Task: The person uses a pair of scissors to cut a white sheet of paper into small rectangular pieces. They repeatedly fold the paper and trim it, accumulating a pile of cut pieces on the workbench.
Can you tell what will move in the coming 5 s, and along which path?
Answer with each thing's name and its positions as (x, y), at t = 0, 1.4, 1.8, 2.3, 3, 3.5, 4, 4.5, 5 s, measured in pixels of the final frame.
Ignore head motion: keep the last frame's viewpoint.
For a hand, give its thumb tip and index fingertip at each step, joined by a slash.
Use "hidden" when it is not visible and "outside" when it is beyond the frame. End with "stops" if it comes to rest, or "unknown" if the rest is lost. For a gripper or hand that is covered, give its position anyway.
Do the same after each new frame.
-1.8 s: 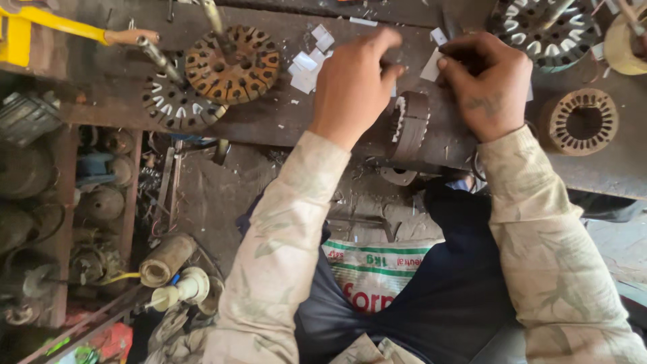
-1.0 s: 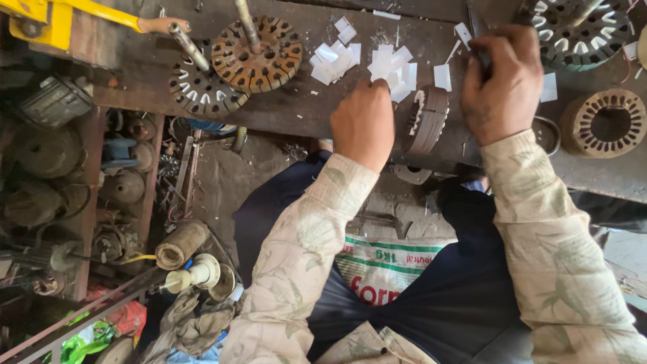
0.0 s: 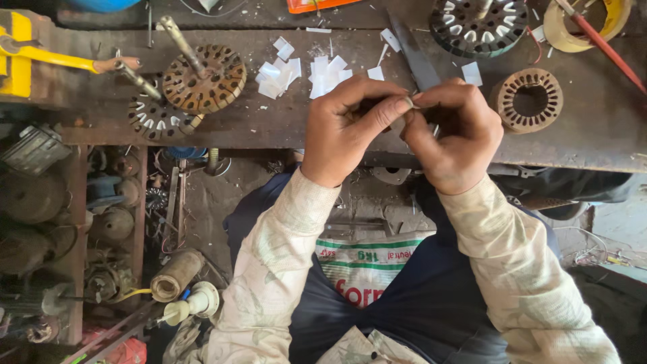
folded white paper piece: (411, 101) (406, 87) (420, 118) (401, 102) (403, 95) (391, 104) (407, 101) (404, 104) (411, 127)
left hand: (403, 104)/(404, 100) (401, 86)/(392, 89) (415, 115)/(406, 118) (395, 93)/(391, 95) (396, 96)/(394, 86) (387, 92)/(385, 89) (400, 105)/(398, 93) (398, 103)/(398, 106) (404, 118)/(399, 118)
right hand: (412, 110)/(422, 99) (411, 92)/(417, 94) (417, 115)/(430, 105) (398, 119)/(412, 101) (398, 103)/(417, 86) (392, 108)/(405, 94) (422, 97)/(425, 96) (410, 105)/(421, 105) (405, 128)/(416, 125)

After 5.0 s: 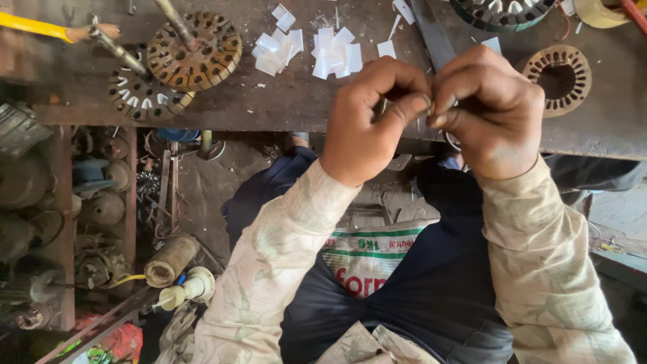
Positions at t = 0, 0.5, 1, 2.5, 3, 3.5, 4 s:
large metal scissors: (441, 53) (441, 53) (441, 53) (482, 189) (483, 172) (478, 165) (476, 169)
small stator ring with white paper inserts: hidden (359, 69) (338, 58) stops
folded white paper piece: (431, 107) (294, 39) (281, 39) (386, 113) stops
left hand: (424, 97)/(418, 96) (275, 38)/(277, 37) (295, 35)/(284, 32) (377, 146)/(390, 122) (375, 140)/(393, 120) (377, 141)/(398, 121) (393, 121)/(397, 96)
right hand: (423, 109)/(437, 105) (345, 96)/(375, 60) (354, 79)/(343, 55) (438, 156)/(438, 144) (442, 144)/(436, 139) (444, 143)/(442, 140) (437, 139)/(431, 129)

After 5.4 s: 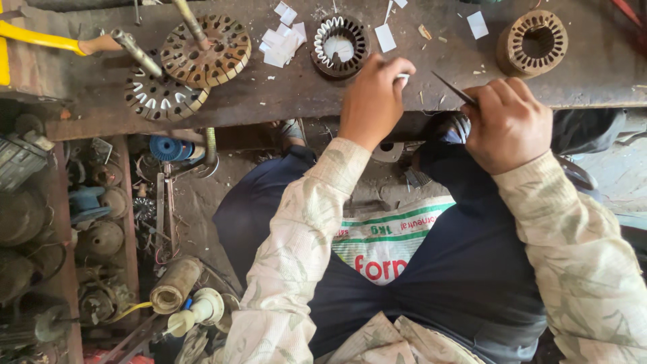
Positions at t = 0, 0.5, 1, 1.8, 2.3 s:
large metal scissors: (505, 123) (504, 118) (496, 120) (495, 108) (498, 120)
left hand: (403, 78)/(409, 69) (401, 80)/(397, 68) (401, 121)/(403, 92) (403, 126)/(406, 93) (400, 95)/(407, 82)
right hand: (469, 107)/(473, 104) (452, 113)/(445, 106) (449, 112)/(444, 105) (447, 93)/(449, 88) (449, 123)/(444, 106)

